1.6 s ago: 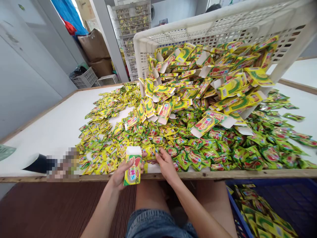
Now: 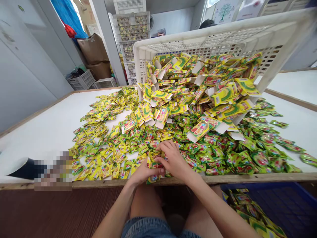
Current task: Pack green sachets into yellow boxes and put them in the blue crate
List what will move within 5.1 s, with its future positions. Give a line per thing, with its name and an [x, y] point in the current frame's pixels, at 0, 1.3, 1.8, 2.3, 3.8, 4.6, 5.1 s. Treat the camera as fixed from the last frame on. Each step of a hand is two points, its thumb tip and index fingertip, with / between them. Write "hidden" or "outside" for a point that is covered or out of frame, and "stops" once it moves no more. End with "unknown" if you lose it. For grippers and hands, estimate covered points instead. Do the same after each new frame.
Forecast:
yellow carton box: [153, 169] [152, 166] [152, 166] [152, 167] [184, 168] hidden hidden
yellow carton box: [200, 130] [200, 130] [200, 130] [200, 130] [200, 130] [196, 127] [127, 167]
left hand: [164, 172]/[162, 164] [150, 166]/[149, 160] [149, 165]/[149, 161] [148, 163]/[149, 160] [156, 173]/[146, 157] [140, 168]/[136, 160] [134, 159]/[128, 150]
right hand: [157, 158]/[158, 153] [158, 162]/[155, 159] [156, 161]/[152, 161] [156, 161]/[152, 157] [190, 173]/[188, 166] [208, 125]/[201, 123] [150, 168]/[148, 158]

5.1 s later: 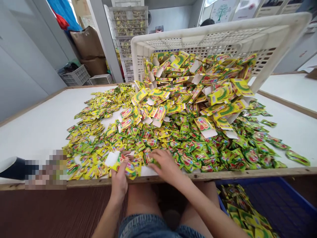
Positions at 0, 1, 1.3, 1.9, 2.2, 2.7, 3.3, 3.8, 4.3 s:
yellow carton box: [124, 165] [115, 175] [114, 178] [127, 185] [130, 184] [130, 186] [135, 176] [146, 163] [149, 159]
bunch of green sachets: [148, 157] [133, 167] [132, 165] [133, 162] [134, 165] [137, 168] hidden hidden hidden
left hand: [131, 157]/[125, 148] [124, 165]/[127, 160] [123, 166]/[124, 164] [140, 173]/[139, 170] [141, 176]/[142, 175] [142, 182]/[144, 181] [150, 181]/[152, 154] [154, 169]/[155, 159] [149, 162]/[143, 152]
right hand: [147, 166]/[145, 156] [135, 169]/[135, 165] [137, 165]/[136, 165] [137, 160]/[136, 161] [134, 161]/[134, 160] [140, 170]/[136, 165] [146, 171]/[137, 166] [149, 165]/[150, 163] [152, 160]/[151, 154]

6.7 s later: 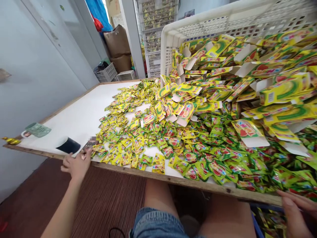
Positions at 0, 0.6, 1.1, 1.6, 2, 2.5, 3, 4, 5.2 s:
yellow carton box: [148, 120] [147, 120] [157, 124] [195, 156] [171, 157] [176, 159] [177, 160] [184, 166] [188, 170]
bunch of green sachets: hidden hidden hidden hidden [190, 165] [188, 165] [183, 161] [193, 159] [189, 157]
left hand: [91, 150]/[83, 152] [147, 129]/[141, 120] [157, 131]/[156, 125] [175, 150]/[175, 140] [173, 156]/[171, 151] [178, 162]/[179, 157] [181, 160]/[181, 157] [183, 163]/[183, 157] [192, 174]/[188, 162]

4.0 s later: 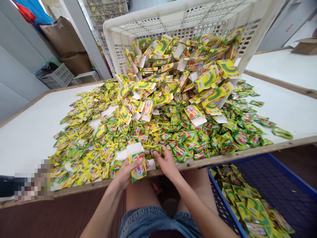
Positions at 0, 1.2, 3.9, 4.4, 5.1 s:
yellow carton box: [137, 163] [146, 163] hidden hidden hidden
yellow carton box: [125, 115] [125, 115] [121, 114] [123, 173] [123, 152]
bunch of green sachets: [155, 151] [148, 151] hidden hidden hidden
left hand: [143, 159]/[146, 153] [154, 166]/[152, 156] [112, 115]/[113, 112] [124, 169]/[127, 160] [127, 148]/[128, 146]
right hand: [154, 152]/[154, 149] [149, 155]/[148, 153] [219, 171]/[220, 163] [129, 174]/[127, 172] [140, 160]/[139, 153]

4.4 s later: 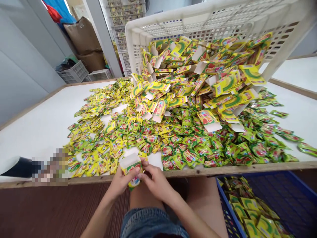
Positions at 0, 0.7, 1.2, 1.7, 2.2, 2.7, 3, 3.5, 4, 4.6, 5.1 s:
yellow carton box: [132, 169] [131, 150] [121, 150] [132, 165] [142, 169] [148, 166] [150, 167] [157, 161] [154, 160] [152, 163] [151, 157]
bunch of green sachets: hidden [146, 159] [145, 161] [153, 155] [158, 154] [152, 151] [153, 155] hidden hidden hidden hidden
left hand: [136, 166]/[138, 157] [138, 145]/[138, 143] [126, 144]/[130, 141] [138, 159]/[143, 154] [146, 163]/[149, 157] [158, 164]/[156, 161] [160, 164]/[158, 158] [166, 162]/[163, 154] [162, 164]/[160, 163] [159, 161]/[158, 157] [157, 159]/[157, 157]
right hand: [141, 172]/[138, 170] [150, 160]/[149, 152] [147, 165]/[148, 158] [157, 152]/[154, 151] [156, 157]/[156, 152] [158, 153]/[153, 152] [157, 156]/[158, 156] [158, 155]/[160, 154] [152, 156]/[154, 156] [145, 156]/[151, 156] [146, 156]/[149, 155]

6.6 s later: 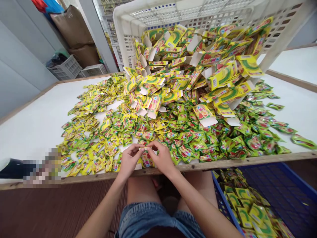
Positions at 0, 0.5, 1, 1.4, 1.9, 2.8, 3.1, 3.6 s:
yellow carton box: [146, 157] [186, 159] hidden hidden hidden hidden hidden hidden
yellow carton box: [105, 124] [105, 124] [107, 122] [143, 154] [125, 166] [119, 154] [122, 158] [121, 161]
left hand: [144, 150]/[144, 147] [134, 144]/[131, 134] [110, 127]/[104, 117] [143, 167]/[133, 148] [133, 164]/[134, 160] [123, 160]/[126, 156] [129, 164]/[133, 156] [126, 160]/[132, 155]
right hand: [149, 148]/[148, 149] [198, 159]/[192, 153] [235, 179]/[231, 171] [156, 154]/[154, 148] [139, 154]/[135, 149] [141, 155]/[142, 149] [141, 154]/[143, 149] [141, 153]/[140, 146]

